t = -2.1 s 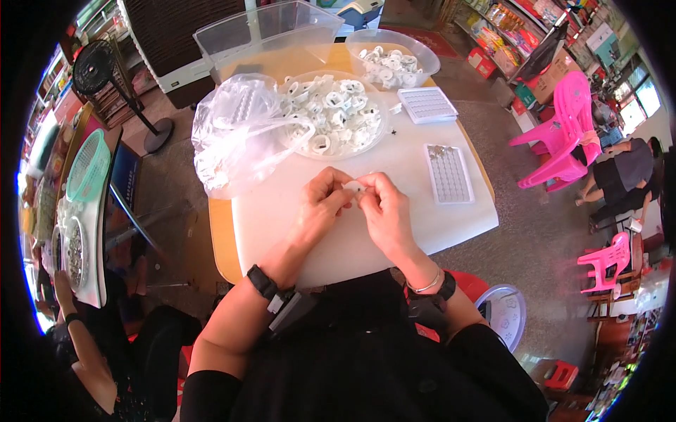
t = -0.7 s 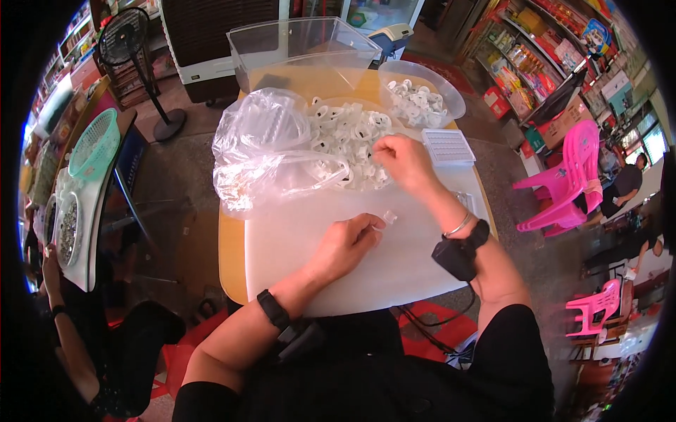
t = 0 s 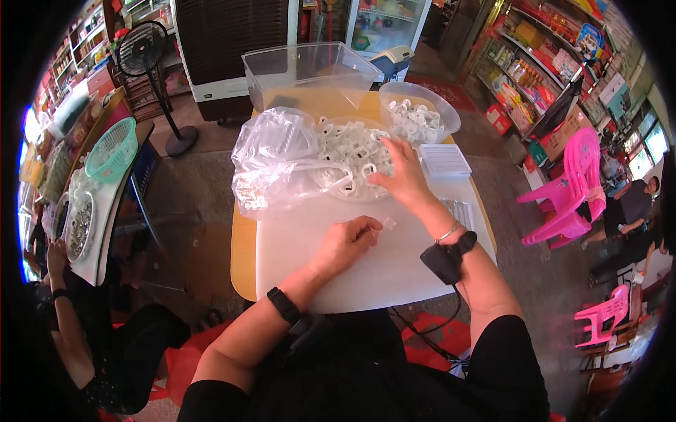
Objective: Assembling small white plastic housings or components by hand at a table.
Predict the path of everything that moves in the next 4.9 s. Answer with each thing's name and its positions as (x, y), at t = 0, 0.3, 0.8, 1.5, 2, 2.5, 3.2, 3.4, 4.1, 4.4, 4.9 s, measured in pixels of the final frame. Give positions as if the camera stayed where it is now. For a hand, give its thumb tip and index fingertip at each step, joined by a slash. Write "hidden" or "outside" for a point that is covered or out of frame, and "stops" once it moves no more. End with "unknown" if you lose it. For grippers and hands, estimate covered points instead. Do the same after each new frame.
round white plastic housing: hidden hidden (359, 141) (377, 221) (374, 220) (374, 220) (374, 220) (374, 220) hidden hidden hidden
handful of round white housings: hidden hidden hidden hidden hidden hidden (349, 131) (357, 121) (388, 223) (381, 228) (371, 233)
left hand: (373, 235)/(377, 229) (376, 238)/(379, 231) (376, 241)/(380, 233) (358, 220)/(360, 211) (356, 151)/(353, 136) (356, 148)/(344, 122) (346, 138)/(345, 125) (353, 125)/(353, 115) (371, 242)/(386, 225) (360, 248)/(384, 223) (332, 251)/(344, 208)
right hand: (374, 174)/(380, 146) (355, 173)/(359, 126) (353, 152)/(360, 139) (376, 228)/(379, 209) (382, 220)/(387, 211) (388, 217)/(387, 214) (390, 216)/(388, 212) (390, 215)/(388, 210) (393, 210)/(391, 205) (392, 209)/(392, 206) (373, 242)/(380, 200)

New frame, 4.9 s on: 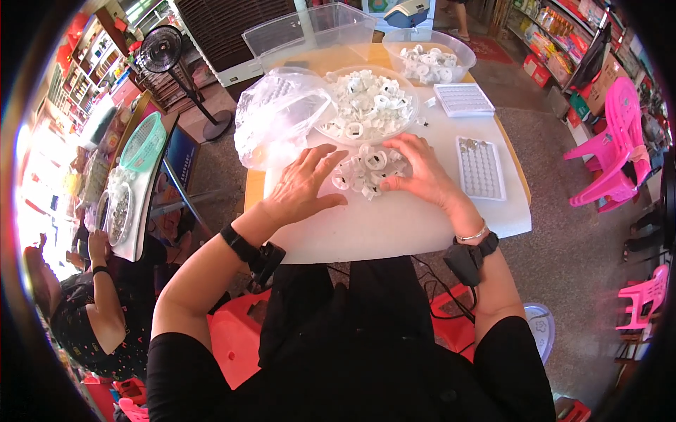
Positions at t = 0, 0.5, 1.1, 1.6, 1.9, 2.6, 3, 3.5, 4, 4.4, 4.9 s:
handful of small white plastic clips: hidden hidden (377, 115) (408, 122) (411, 154) (409, 159) stops
round white plastic housing: hidden hidden hidden hidden hidden (394, 180) (390, 184) (384, 186) (391, 183) (402, 192) (403, 201)
left hand: (340, 199)/(345, 153) (357, 202)/(348, 181) (364, 210)/(360, 205) (361, 208)/(360, 204) (360, 208)/(360, 203) (359, 203)/(358, 199) (380, 195)/(385, 183) (378, 192)/(384, 182) (380, 185)/(387, 184) (388, 187)/(403, 185) (391, 196)/(406, 194)
right hand: (383, 188)/(389, 143) (379, 187)/(384, 150) (380, 128)/(372, 109) (406, 121)/(402, 110) (410, 163)/(407, 147) (402, 179)/(402, 171) (404, 183)/(396, 183) (398, 185)/(392, 188) (401, 175)/(397, 177) (412, 180)/(411, 183) (487, 145)/(485, 143)

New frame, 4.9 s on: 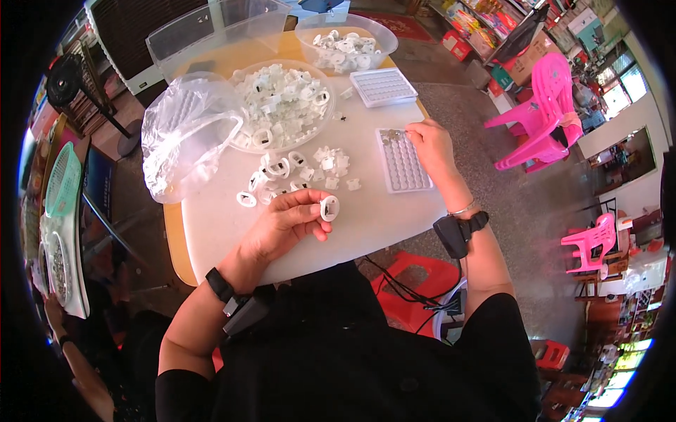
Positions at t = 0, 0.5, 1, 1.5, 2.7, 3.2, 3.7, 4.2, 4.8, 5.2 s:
left hand: (316, 206)/(331, 199) (311, 199)/(329, 193) (312, 200)/(330, 194) (314, 202)/(333, 196) (316, 207)/(334, 204) (312, 202)/(332, 197) (316, 205)/(336, 200) (324, 216)/(342, 212) (324, 212)/(341, 208) (314, 205)/(332, 204)
right hand: (412, 131)/(410, 129) (393, 149)/(391, 145) (338, 208)/(330, 197) (339, 211)/(337, 202) (334, 210)/(331, 206) (337, 209)/(337, 201) (343, 209)/(343, 206) (340, 219)/(343, 211) (337, 214)/(339, 208) (406, 132)/(406, 136)

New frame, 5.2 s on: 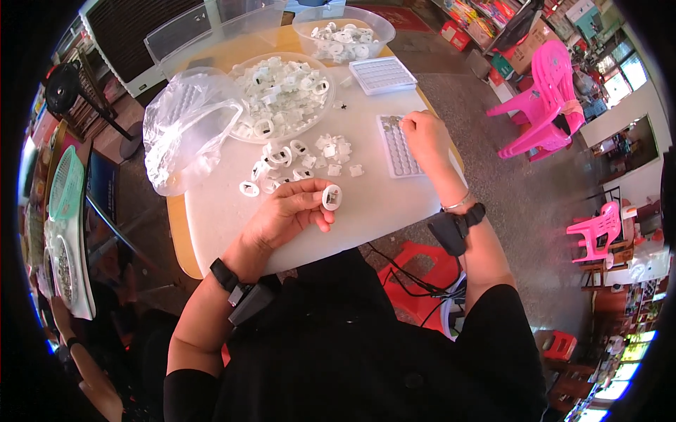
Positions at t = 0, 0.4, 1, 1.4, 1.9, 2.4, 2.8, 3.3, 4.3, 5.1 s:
right hand: (407, 120)/(408, 123) (404, 127)/(406, 126) (346, 197)/(341, 188) (348, 196)/(343, 188) (349, 199)/(344, 193) (345, 194)/(338, 188) (341, 197)/(336, 184) (342, 198)/(337, 186) (334, 198)/(333, 186) (345, 187)/(342, 187)

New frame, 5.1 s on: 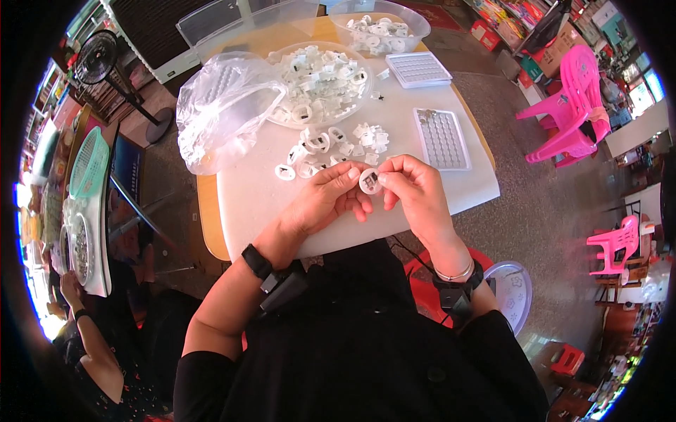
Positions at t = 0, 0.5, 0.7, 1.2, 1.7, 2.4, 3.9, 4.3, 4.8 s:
small white plastic clip: hidden hidden (394, 159) (391, 157) (385, 191) (373, 180) hidden hidden hidden
left hand: (356, 170)/(375, 179) (356, 178)/(373, 171) (353, 171)/(367, 166) (356, 175)/(370, 170) (352, 173)/(367, 167) (355, 176)/(372, 169) (364, 179)/(376, 170) (365, 181)/(374, 172) (368, 186)/(375, 177)
right hand: (382, 176)/(379, 175) (382, 176)/(381, 178) (402, 143)/(402, 139) (398, 157)/(401, 156) (400, 191)/(398, 182) (385, 189)/(382, 179) (382, 187)/(380, 174) (380, 186)/(382, 171) (379, 190)/(384, 179)

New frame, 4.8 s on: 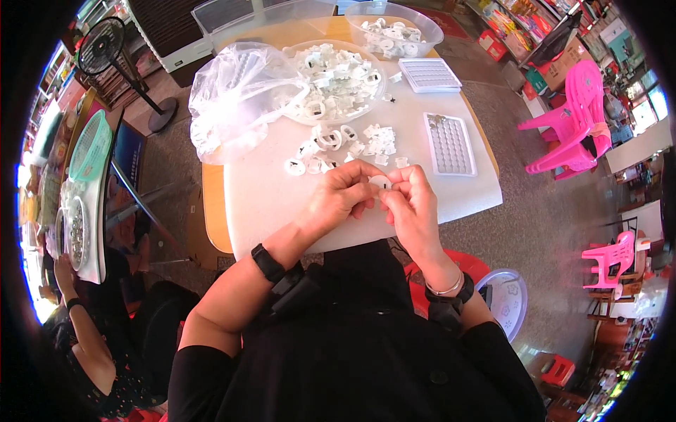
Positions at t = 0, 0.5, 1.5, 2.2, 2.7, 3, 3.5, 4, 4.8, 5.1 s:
round white plastic housing: (380, 185) (399, 130) hidden hidden hidden hidden hidden hidden hidden hidden
round white plastic housing: hidden hidden hidden (381, 183) (376, 198) (382, 183) (373, 183) (373, 179) (376, 184) (375, 186)
left hand: (374, 186)/(382, 178) (372, 178)/(378, 171) (378, 192)/(386, 193) (368, 181)/(390, 173) (367, 181)/(385, 189) (367, 177)/(386, 178) (358, 183)/(378, 174) (361, 177)/(377, 171) (364, 183)/(378, 177) (364, 184)/(378, 180)
right hand: (386, 191)/(391, 180) (410, 128)/(408, 129) (386, 162)/(387, 152) (403, 182)/(396, 169) (388, 186)/(380, 177) (392, 177)/(395, 177) (386, 178)/(389, 181) (450, 115)/(450, 111) (450, 138)/(450, 133) (451, 146)/(452, 141)

